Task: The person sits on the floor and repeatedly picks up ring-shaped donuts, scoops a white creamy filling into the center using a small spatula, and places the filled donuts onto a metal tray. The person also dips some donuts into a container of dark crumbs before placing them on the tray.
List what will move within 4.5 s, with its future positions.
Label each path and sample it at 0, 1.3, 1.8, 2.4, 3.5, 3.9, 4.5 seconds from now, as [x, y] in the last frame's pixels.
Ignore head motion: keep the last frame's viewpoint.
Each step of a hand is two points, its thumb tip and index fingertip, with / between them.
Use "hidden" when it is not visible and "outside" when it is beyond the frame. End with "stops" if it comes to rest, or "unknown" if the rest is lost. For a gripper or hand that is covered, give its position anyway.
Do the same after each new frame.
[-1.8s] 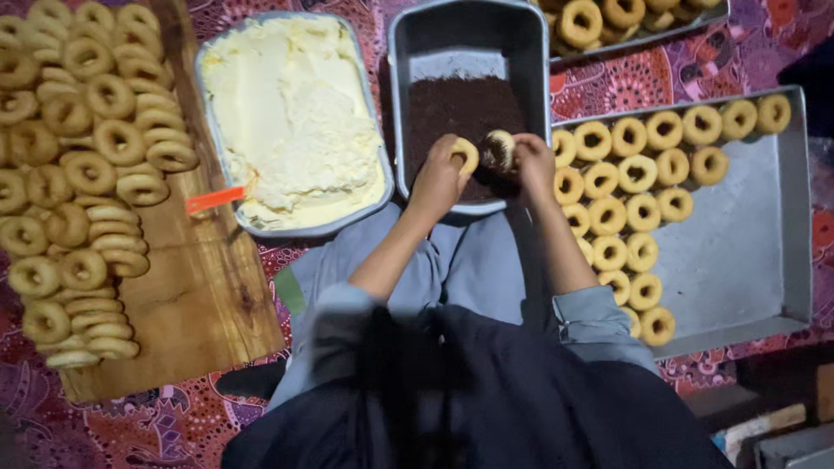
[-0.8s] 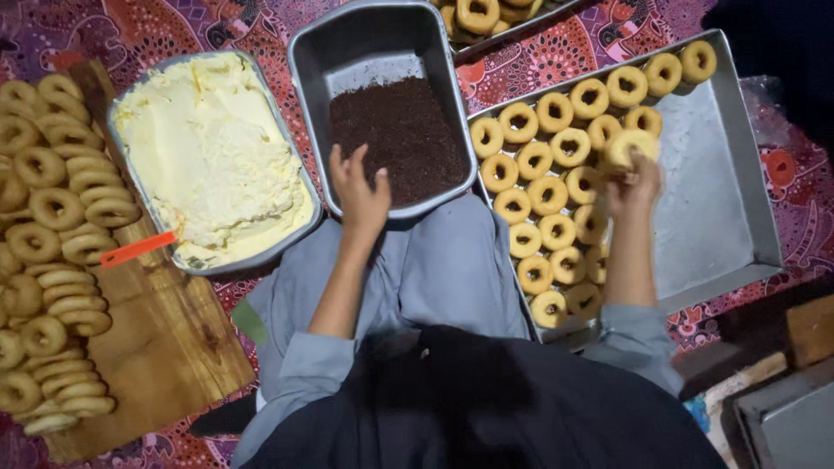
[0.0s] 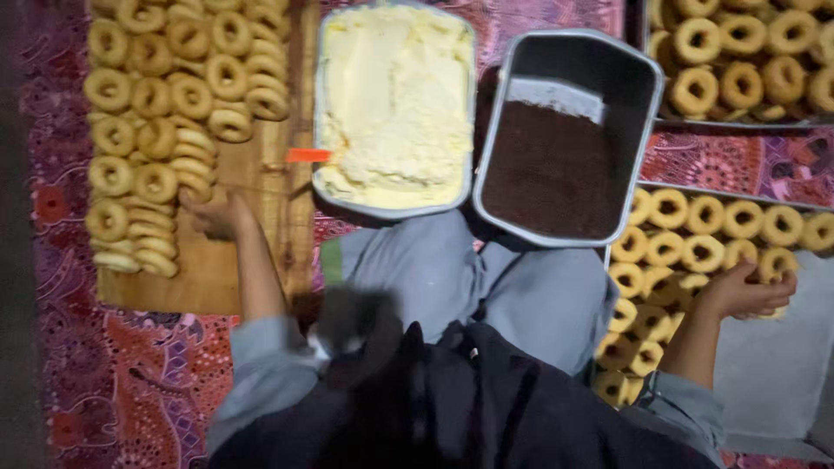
ring donut: hidden [389, 246] [371, 238] [370, 193] [369, 213] [391, 215] [534, 157]
ring donut: hidden [429, 250] [417, 237] [354, 152] [356, 200] [391, 197] [583, 177]
left hand: [229, 190]/[179, 200] [369, 232]/[381, 226] [389, 243]/[368, 227] [337, 189]/[366, 173] [346, 204]/[365, 185] [374, 208]/[389, 192] [528, 167]/[527, 166]
right hand: [755, 263]/[804, 267] [450, 234]/[455, 221] [435, 215]/[425, 203] [380, 173]/[370, 156] [391, 206]/[377, 186] [423, 196]/[419, 180] [600, 180]/[592, 165]

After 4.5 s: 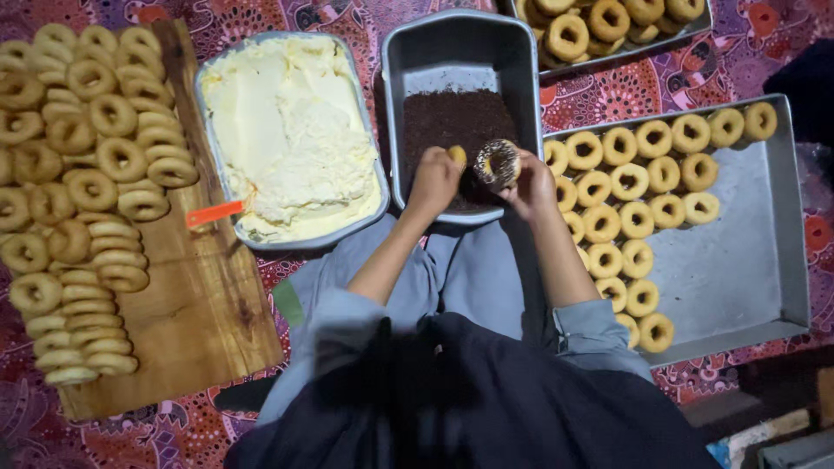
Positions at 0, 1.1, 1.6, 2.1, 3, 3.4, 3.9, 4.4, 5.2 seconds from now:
ring donut: [496, 164] [755, 194] [717, 166] stops
ring donut: hidden hidden hidden hidden [320, 273] [340, 290] [322, 245] [310, 226] [321, 238]
ring donut: hidden hidden hidden hidden [354, 267] [347, 282] [311, 198] [304, 154] [305, 210]
left hand: [452, 169]/[452, 167] [419, 283]/[390, 253] [446, 256]/[432, 224] [319, 275]/[301, 260] [311, 281]/[304, 267] [312, 276]/[324, 266] [290, 247]/[307, 233] [278, 235]/[297, 211] [290, 243]/[309, 219]
right hand: [517, 161]/[505, 150] [761, 193]/[762, 193] [732, 156]/[760, 162] [577, 165]/[602, 143] [349, 264]/[343, 236] [349, 272]/[343, 254] [322, 218]/[306, 205] [300, 196]/[284, 181] [305, 232]/[296, 217]

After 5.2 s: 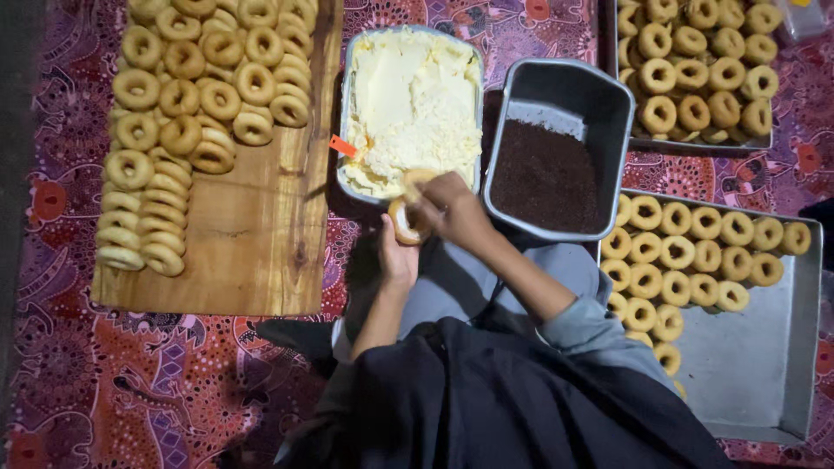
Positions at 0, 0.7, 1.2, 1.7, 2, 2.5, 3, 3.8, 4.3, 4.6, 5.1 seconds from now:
ring donut: [407, 221] [379, 225] [386, 220] [527, 211] [540, 197] [542, 204] hidden hidden hidden hidden hidden
ring donut: [421, 186] [397, 174] [412, 219] [550, 210] [579, 211] [549, 187] [771, 317] [801, 266] stops
left hand: [379, 217]/[401, 201] [345, 226]/[370, 206] [367, 225]/[388, 206] [519, 205]/[520, 202] [539, 204]/[535, 199] [527, 184]/[541, 180] [471, 224]/[468, 209] [316, 286]/[310, 284] [283, 295]/[282, 298] [264, 287]/[264, 290] [257, 287]/[219, 301]
right hand: [419, 205]/[417, 188] [400, 195]/[396, 180] [422, 243]/[413, 224] [558, 208]/[560, 203] [604, 208]/[596, 196] [584, 196]/[590, 183] [791, 319]/[783, 308] outside [678, 262]/[677, 256] [645, 251]/[642, 244] [600, 230]/[597, 225]

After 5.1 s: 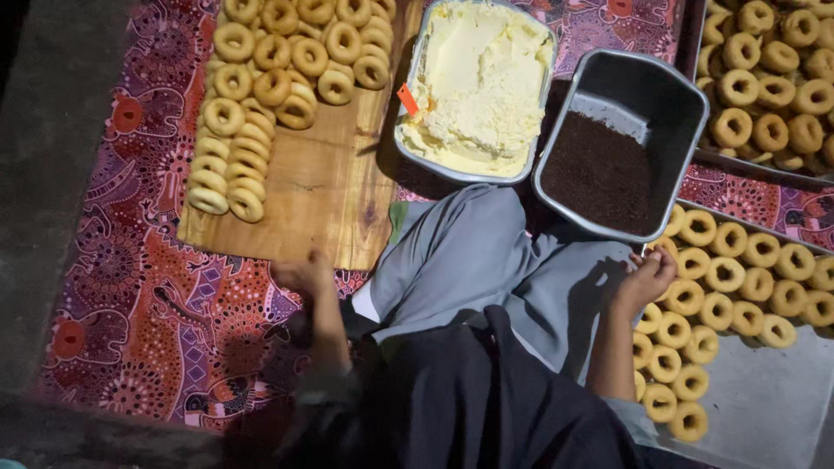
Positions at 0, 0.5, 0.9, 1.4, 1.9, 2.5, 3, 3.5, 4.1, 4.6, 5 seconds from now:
ring donut: hidden [266, 230] [436, 229] [432, 202] [433, 188] [447, 195] [520, 215] [596, 196] [621, 209] hidden hidden
ring donut: hidden [271, 219] [454, 195] [489, 105] [452, 137] [516, 166] [601, 214] [697, 205] [697, 200] outside outside
left hand: [312, 250]/[276, 255] [271, 209]/[258, 221] [431, 221]/[417, 213] [409, 193]/[422, 197] [411, 184]/[430, 172] [427, 191]/[446, 181] [504, 209]/[517, 205] [592, 199]/[589, 200] [610, 190]/[621, 192] [541, 190]/[541, 177] [301, 229]/[300, 230]
right hand: [659, 255]/[657, 249] [576, 218]/[575, 210] [462, 205]/[458, 194] [475, 151]/[476, 141] [457, 172]/[464, 160] [490, 202]/[494, 178] [556, 232]/[562, 214] [666, 220]/[658, 203] [661, 207]/[657, 198] outside outside

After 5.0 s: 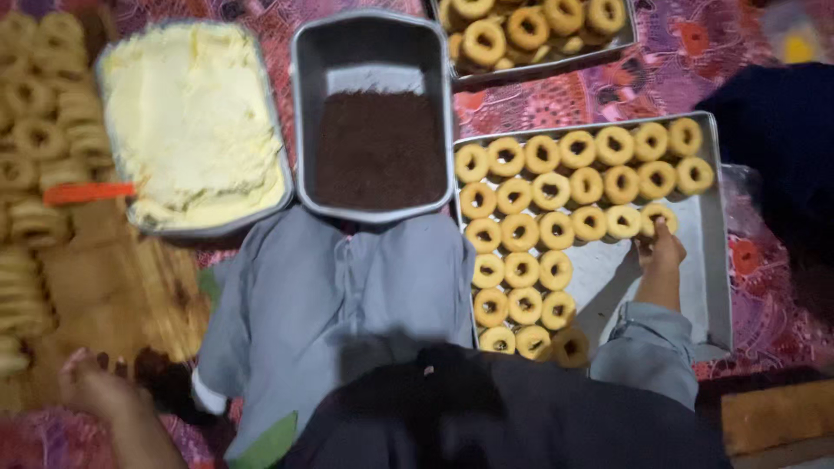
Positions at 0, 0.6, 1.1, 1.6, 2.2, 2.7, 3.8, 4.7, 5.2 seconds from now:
ring donut: [657, 221] [624, 209] stops
ring donut: hidden hidden [43, 338] [245, 276] [202, 226] [199, 234] [199, 234] [330, 159] [354, 127]
ring donut: hidden hidden [39, 330] [212, 248] [123, 199] [92, 237] [138, 277] [365, 168] [356, 135]
left hand: [86, 357]/[87, 357] [63, 343]/[25, 363] [41, 312]/[8, 334] [216, 256]/[237, 257] [164, 227]/[193, 211] [170, 225]/[188, 207] [171, 231]/[196, 210] [317, 161]/[327, 156] [335, 126]/[347, 121]
right hand: [664, 210]/[664, 212] [576, 180]/[605, 179] [376, 196]/[383, 181] [238, 244]/[248, 227] [193, 207]/[181, 193] [169, 225]/[159, 214] [215, 268]/[190, 248] [374, 176]/[373, 160] [387, 146]/[383, 133]

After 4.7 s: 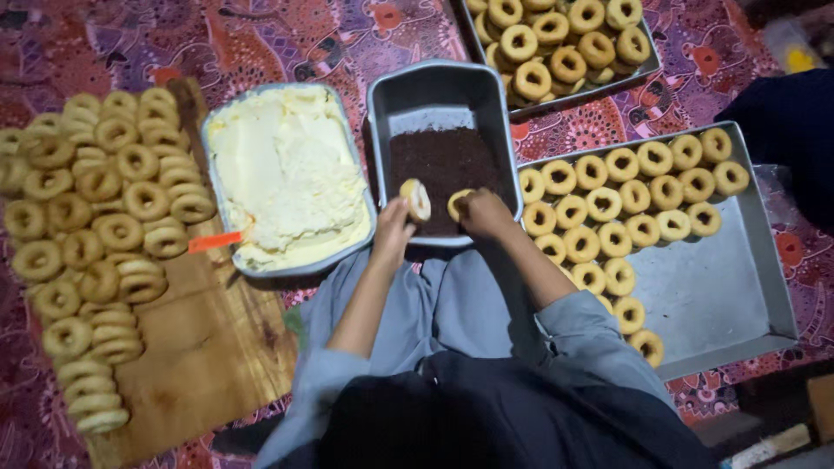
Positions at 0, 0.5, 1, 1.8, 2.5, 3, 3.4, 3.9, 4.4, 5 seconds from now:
ring donut: [416, 201] [428, 171] [463, 193] hidden hidden hidden hidden hidden hidden hidden
ring donut: [463, 205] [468, 179] [472, 176] [745, 224] [708, 211] stops
ring donut: hidden hidden hidden hidden hidden [81, 421] [94, 393] [137, 392] [340, 301] [293, 262]
ring donut: hidden hidden hidden hidden hidden [71, 404] [93, 379] [149, 379] [355, 260] [284, 227]
left hand: [405, 204]/[411, 198] [411, 171]/[421, 166] [450, 185]/[461, 176] [277, 315]/[268, 312] [194, 365]/[156, 391] [115, 400]/[50, 447] [103, 360]/[71, 391] [140, 376]/[129, 400] [318, 288]/[321, 284] [264, 264]/[284, 245]
right hand: [457, 212]/[454, 198] [479, 184]/[472, 172] [496, 177]/[497, 169] [761, 219]/[753, 220] [618, 175]/[640, 170] [363, 207]/[362, 192] [336, 227]/[332, 215] [367, 253]/[365, 242] [347, 267]/[354, 248] [295, 238]/[287, 230]

